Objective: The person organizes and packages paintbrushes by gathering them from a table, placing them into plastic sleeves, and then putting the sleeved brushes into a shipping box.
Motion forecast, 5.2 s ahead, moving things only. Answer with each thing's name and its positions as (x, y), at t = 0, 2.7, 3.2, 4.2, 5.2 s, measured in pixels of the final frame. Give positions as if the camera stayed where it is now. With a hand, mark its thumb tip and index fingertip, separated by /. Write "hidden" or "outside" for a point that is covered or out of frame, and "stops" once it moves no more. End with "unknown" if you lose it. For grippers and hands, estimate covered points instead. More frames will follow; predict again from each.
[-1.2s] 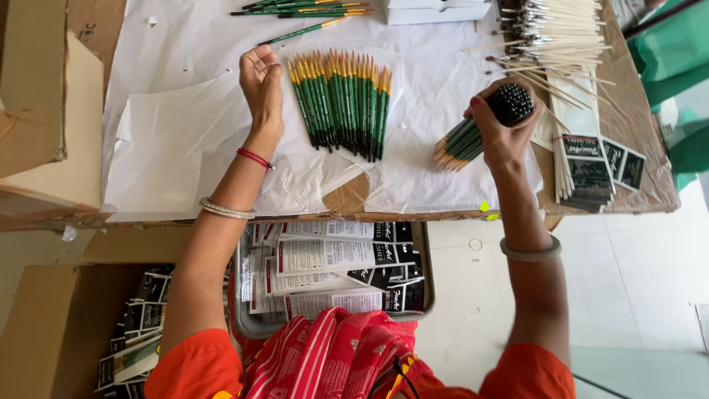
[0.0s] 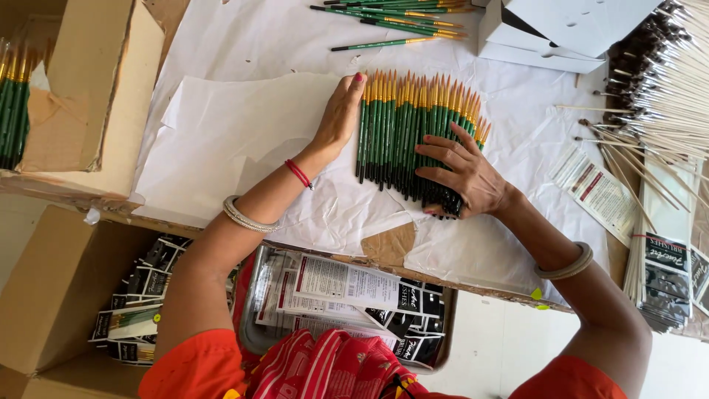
thick bundle of green paintbrushes: (14, 105) hidden outside (369, 264) (274, 209)
right hand: (424, 210)/(419, 174) (317, 318)/(312, 312) (324, 300)/(317, 296) (333, 294)/(325, 293) (290, 119)/(313, 118)

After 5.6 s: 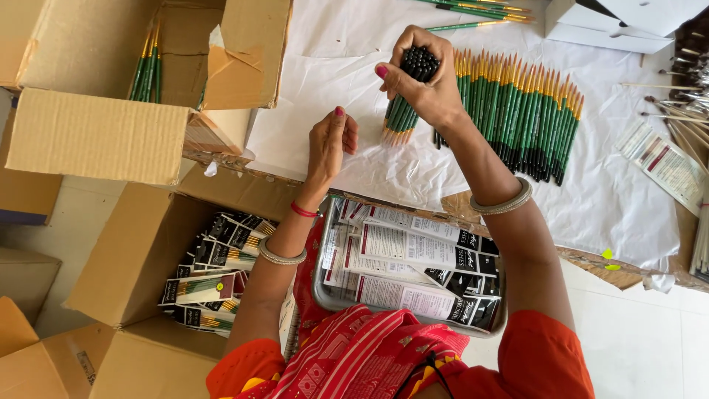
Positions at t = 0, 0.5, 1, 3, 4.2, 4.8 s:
thick bundle of green paintbrushes: (408, 95) (424, 85) (393, 150) hidden hidden hidden
small bunch of green paintbrushes: (147, 70) (147, 70) (147, 70) (147, 70) (147, 70) (274, 79)
open brown cardboard box: (138, 67) (138, 67) (138, 67) (205, 2) (246, 7) (262, 43)
left hand: (337, 109)/(353, 133) (336, 107)/(353, 133) (340, 100)/(352, 129) (212, 43)/(210, 24) (285, 140)/(269, 133) (292, 86)/(291, 69)
right hand: (378, 67)/(399, 65) (399, 59)/(418, 57) (370, 148)/(376, 153) (381, 270)/(370, 250) (314, 93)/(312, 80) (295, 121)/(289, 119)

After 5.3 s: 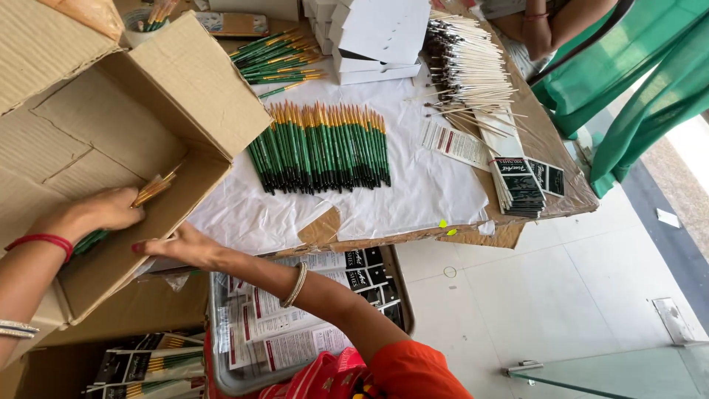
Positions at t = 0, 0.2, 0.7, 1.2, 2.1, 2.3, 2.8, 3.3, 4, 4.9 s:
small bunch of green paintbrushes: (116, 214) (118, 203) (43, 193) (36, 191) (237, 244) (229, 153) (236, 164) (233, 156) (228, 179) (222, 176)
open brown cardboard box: (100, 155) (96, 156) (46, 132) (67, 117) stops
left hand: (137, 214)/(129, 206) (143, 197)/(130, 191) (76, 188)/(46, 175) (64, 179)/(60, 204) (215, 227)/(235, 249) (202, 196)/(231, 219) (195, 202)/(214, 218) (199, 203)/(215, 219) (196, 202)/(213, 219) (238, 155)/(232, 169)
right hand: (137, 251)/(140, 225) (136, 245)/(141, 216) (78, 214)/(85, 198) (183, 241)/(169, 226) (202, 267)/(205, 242) (192, 151)/(209, 172) (195, 140)/(222, 168) (194, 135)/(221, 164) (193, 177)/(216, 197) (364, 295)/(367, 292)

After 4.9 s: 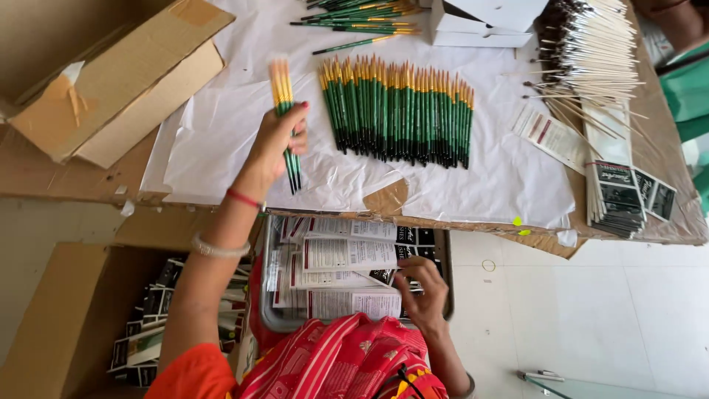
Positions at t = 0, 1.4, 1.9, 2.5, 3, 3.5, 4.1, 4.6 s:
small bunch of green paintbrushes: (286, 124) (306, 106) (304, 109) (301, 112) hidden hidden hidden hidden
fanned handful of green paintbrushes: hidden hidden hidden (463, 129) (448, 130) (451, 139) (488, 127) (396, 142)
left hand: (305, 106)/(296, 119) (321, 96)/(305, 91) (314, 97)/(310, 92) (306, 103)/(303, 93) (302, 94)/(298, 84) (309, 97)/(308, 87) (286, 79)/(286, 78) (298, 65)/(298, 61)
right hand: (396, 275)/(400, 272) (514, 284)/(519, 276) unknown

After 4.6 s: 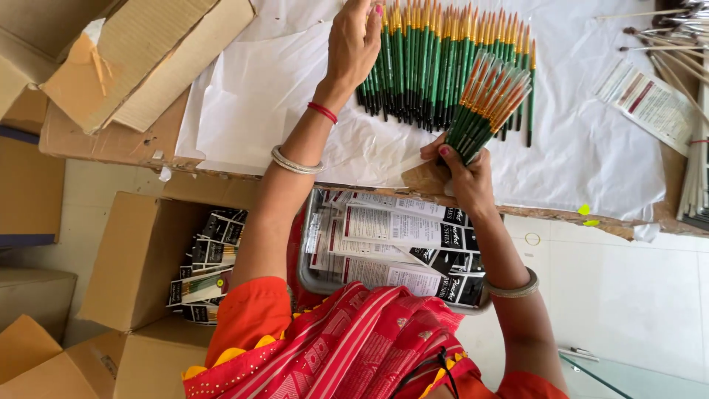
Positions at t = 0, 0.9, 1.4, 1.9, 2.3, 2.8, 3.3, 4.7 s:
fanned handful of green paintbrushes: (481, 114) (488, 102) (486, 104) (483, 107) (482, 105) (488, 105) (515, 92) (485, 116)
right hand: (441, 145)/(432, 146) (460, 128)/(449, 124) (462, 128)/(452, 124) (458, 133)/(447, 130) (456, 134)/(446, 131) (462, 135)/(449, 131) (467, 137)/(460, 132) (456, 146)/(467, 129)

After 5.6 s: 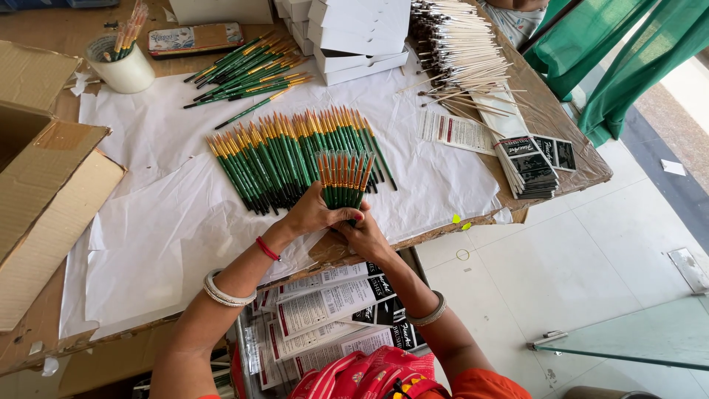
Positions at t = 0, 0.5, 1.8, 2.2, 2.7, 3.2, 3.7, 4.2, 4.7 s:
fanned handful of green paintbrushes: (343, 188) (346, 189) (348, 180) (342, 179) (341, 180) (334, 176) stops
left hand: (361, 218)/(364, 206) (361, 221)/(364, 210) (296, 167)/(327, 165) (332, 181)/(331, 170) (319, 172)/(329, 166) (323, 170)/(331, 167) (327, 174)/(330, 157) (341, 180)/(346, 171) (342, 183)/(348, 165)
right hand: (335, 220)/(341, 204) (335, 220)/(339, 204) (327, 221)/(322, 212) (323, 219)/(319, 211) (325, 218)/(318, 205) (323, 215)/(316, 201) (323, 212)/(315, 206) (317, 222)/(316, 206) (326, 208)/(320, 207)

